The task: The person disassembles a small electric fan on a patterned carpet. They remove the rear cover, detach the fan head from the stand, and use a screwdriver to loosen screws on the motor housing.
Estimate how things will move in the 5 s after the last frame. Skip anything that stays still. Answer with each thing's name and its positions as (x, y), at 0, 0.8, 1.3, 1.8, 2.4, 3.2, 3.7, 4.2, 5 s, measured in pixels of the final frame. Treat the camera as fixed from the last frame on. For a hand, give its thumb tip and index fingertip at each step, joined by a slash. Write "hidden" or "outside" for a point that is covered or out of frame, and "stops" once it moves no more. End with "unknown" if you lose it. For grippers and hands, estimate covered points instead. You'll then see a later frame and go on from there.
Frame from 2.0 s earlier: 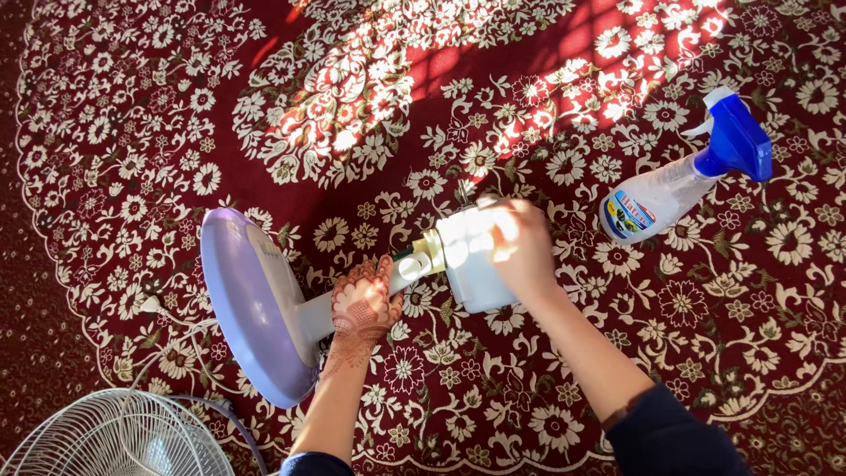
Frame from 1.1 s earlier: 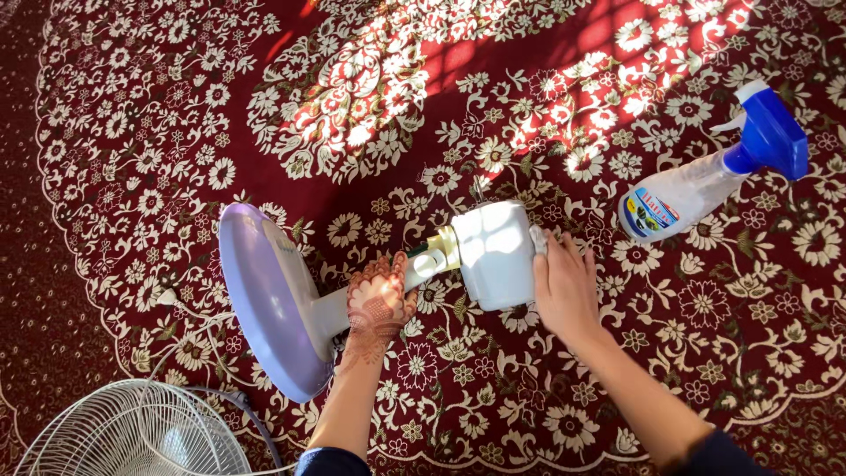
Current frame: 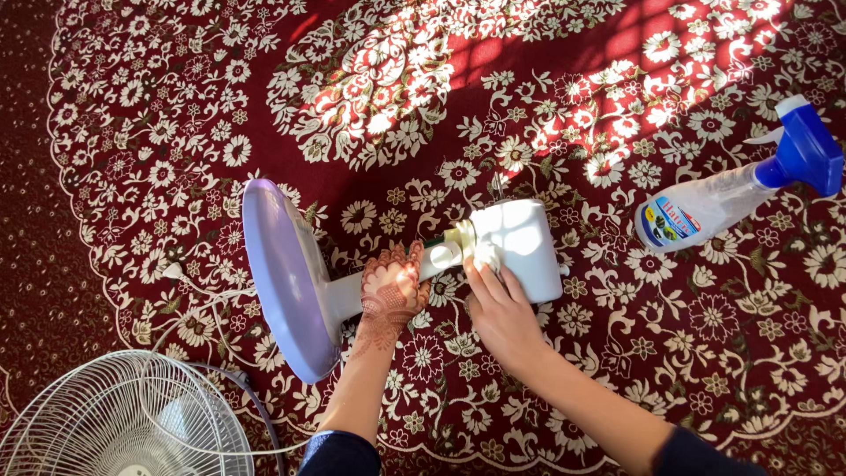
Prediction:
white fan body with lavender base: (387, 278) (391, 275) (384, 271) (394, 255) (430, 270) (458, 270) (623, 319) (412, 261) (505, 257)
off-white cleaning cloth: (485, 258) (487, 294) (570, 257) (622, 228) (524, 258) (595, 267) outside (476, 246) (630, 233)
left hand: (425, 290)/(417, 248) (426, 286)/(417, 253) (414, 268)/(418, 274) (421, 228)/(417, 218) (455, 265)/(447, 237) (504, 271)/(492, 235) (637, 328)/(610, 281) (425, 246)/(440, 227) (467, 280)/(492, 257)
right hand: (488, 306)/(476, 284) (506, 303)/(500, 292) (569, 245)/(565, 246) (656, 207)/(616, 214) (542, 302)/(523, 281) (599, 305)/(599, 274) outside/(824, 427) (487, 305)/(478, 279) (629, 293)/(640, 267)

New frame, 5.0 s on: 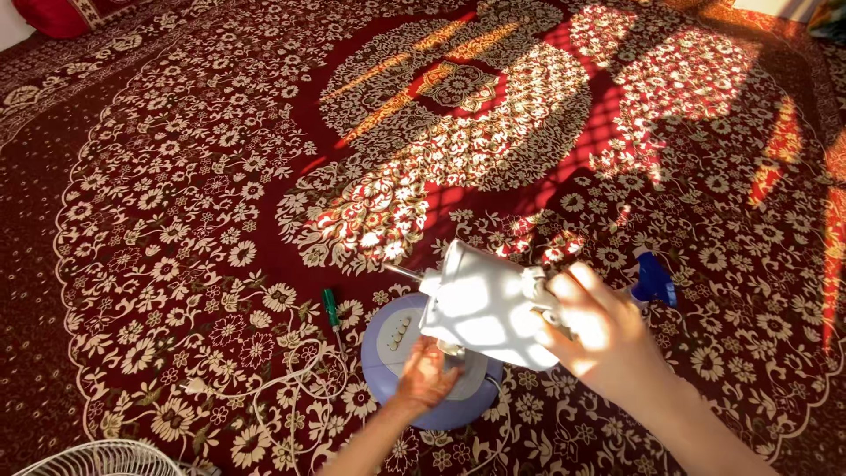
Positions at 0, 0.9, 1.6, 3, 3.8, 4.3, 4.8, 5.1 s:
white fan body with lavender base: (459, 335) (468, 352) (459, 346) (444, 349) (448, 340) (457, 346) stops
off-white cleaning cloth: (539, 291) (482, 254) (467, 246) (490, 275) (507, 258) (538, 265) (560, 298) (540, 261)
left hand: (417, 371)/(439, 348) (443, 271)/(450, 250) (446, 261)/(449, 250) (449, 247)/(451, 238) (439, 235)/(441, 223) (448, 245)/(447, 230) stops
right hand: (543, 326)/(546, 306) (478, 239)/(468, 253) (469, 279)/(469, 242) (489, 343)/(478, 294) (535, 274)/(525, 274) (546, 270)/(523, 263) (543, 346)/(543, 318) (550, 262)/(513, 258)

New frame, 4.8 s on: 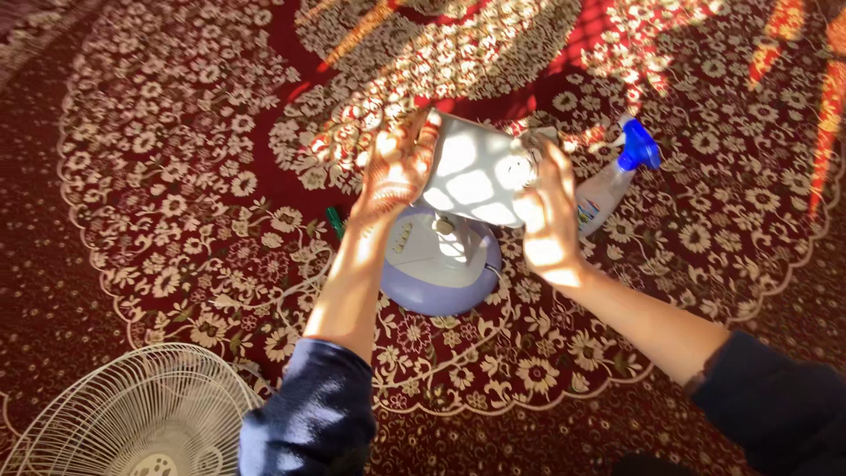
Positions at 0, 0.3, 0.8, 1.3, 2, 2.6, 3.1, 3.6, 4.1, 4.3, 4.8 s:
off-white cleaning cloth: (538, 143) (524, 128) (553, 127) (537, 118) (520, 156) (508, 150) (501, 151) (512, 132) (606, 40) (466, 133) (476, 126)
right hand: (524, 188)/(525, 167) (532, 124)/(500, 132) (564, 151)/(536, 134) (546, 156)/(540, 140) (525, 174)/(513, 151) (506, 164)/(505, 157) (505, 162)/(501, 157) (514, 125)/(521, 123) outside/(649, 27) (491, 178)/(468, 132) (501, 147)/(478, 130)

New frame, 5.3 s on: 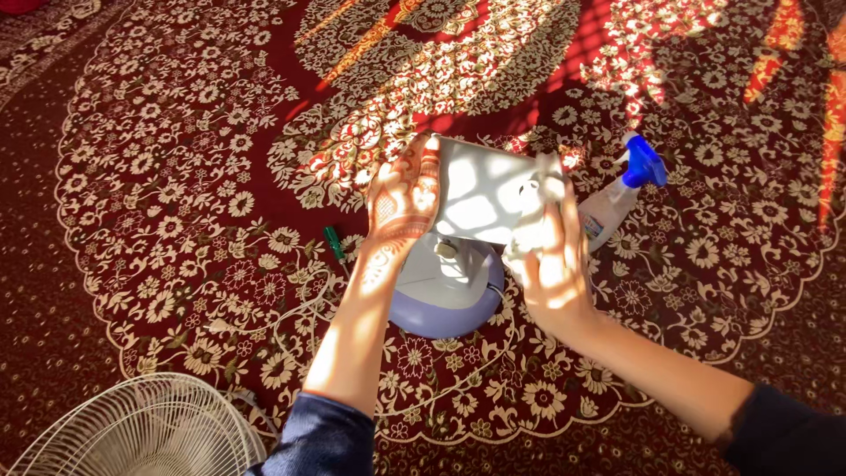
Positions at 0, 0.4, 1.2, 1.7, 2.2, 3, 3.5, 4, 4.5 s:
white fan body with lavender base: hidden (463, 242) (468, 241) (465, 236) (501, 226) (507, 258) (449, 259) (443, 253) (439, 262)
off-white cleaning cloth: (539, 205) (547, 172) (448, 141) (448, 136) (499, 153) (699, 256) (579, 278) (608, 270) (565, 280)
right hand: (524, 231)/(533, 196) (525, 171)/(513, 167) (481, 188)/(452, 163) (463, 191)/(451, 163) (497, 189)/(492, 161) (684, 266)/(674, 234) (579, 285)/(570, 266) (633, 243)/(599, 247) (565, 281)/(576, 264)

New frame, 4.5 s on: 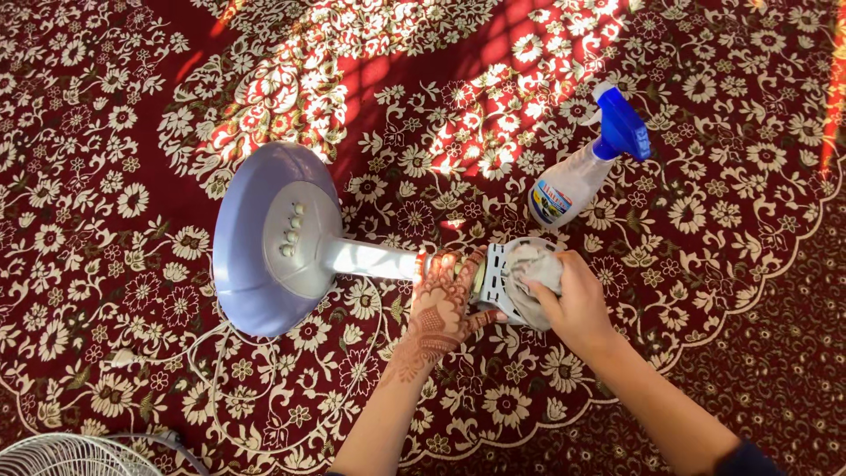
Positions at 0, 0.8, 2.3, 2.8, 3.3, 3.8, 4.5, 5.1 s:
white fan body with lavender base: (383, 262) (383, 260) (387, 255) (390, 261) (383, 264) (382, 263) (390, 269) (395, 274)
off-white cleaning cloth: (534, 278) (540, 264) (485, 277) (480, 284) (492, 235) (493, 236) (495, 237) (504, 242)
left hand: (507, 319)/(477, 255) (508, 319)/(484, 250) (482, 290)/(477, 278) (481, 302)/(476, 274) (505, 319)/(471, 247) (499, 321)/(469, 253) (457, 313)/(427, 282) (286, 308)/(289, 302)
right hand: (534, 279)/(547, 257) (549, 279)/(557, 260) (500, 289)/(486, 280) (504, 303)/(492, 292) (497, 253)/(496, 228) (509, 247)/(501, 235) (505, 253)/(494, 224) (518, 263)/(507, 234)

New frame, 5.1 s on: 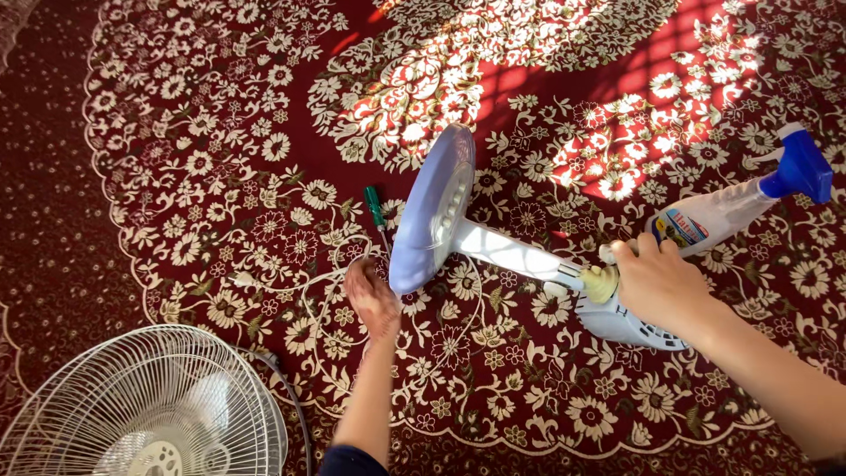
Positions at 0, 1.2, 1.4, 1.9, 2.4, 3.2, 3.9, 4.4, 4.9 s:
off-white cleaning cloth: (616, 251) (674, 271) (685, 267) (779, 240) (659, 254) (632, 274) (635, 257) (610, 264) (637, 269)
green-handled screwdriver: (379, 223) (261, 192) (207, 212) (177, 235) (570, 244) (822, 274) (695, 303) (687, 326) (683, 312)
left hand: (374, 269)/(374, 264) (259, 206)/(265, 202) (217, 218)/(247, 219) (188, 242)/(212, 234) (572, 279)/(589, 267) (595, 271)/(603, 264) (620, 270)/(610, 240) (593, 282)/(595, 276) (668, 292)/(675, 271)
right hand: (629, 274)/(619, 244) (667, 262)/(666, 248) (705, 249)/(691, 244) outside/(818, 192) (669, 266)/(653, 267) (827, 274)/(795, 258) (740, 312)/(680, 284) (695, 373)/(666, 294) (668, 330)/(672, 265)

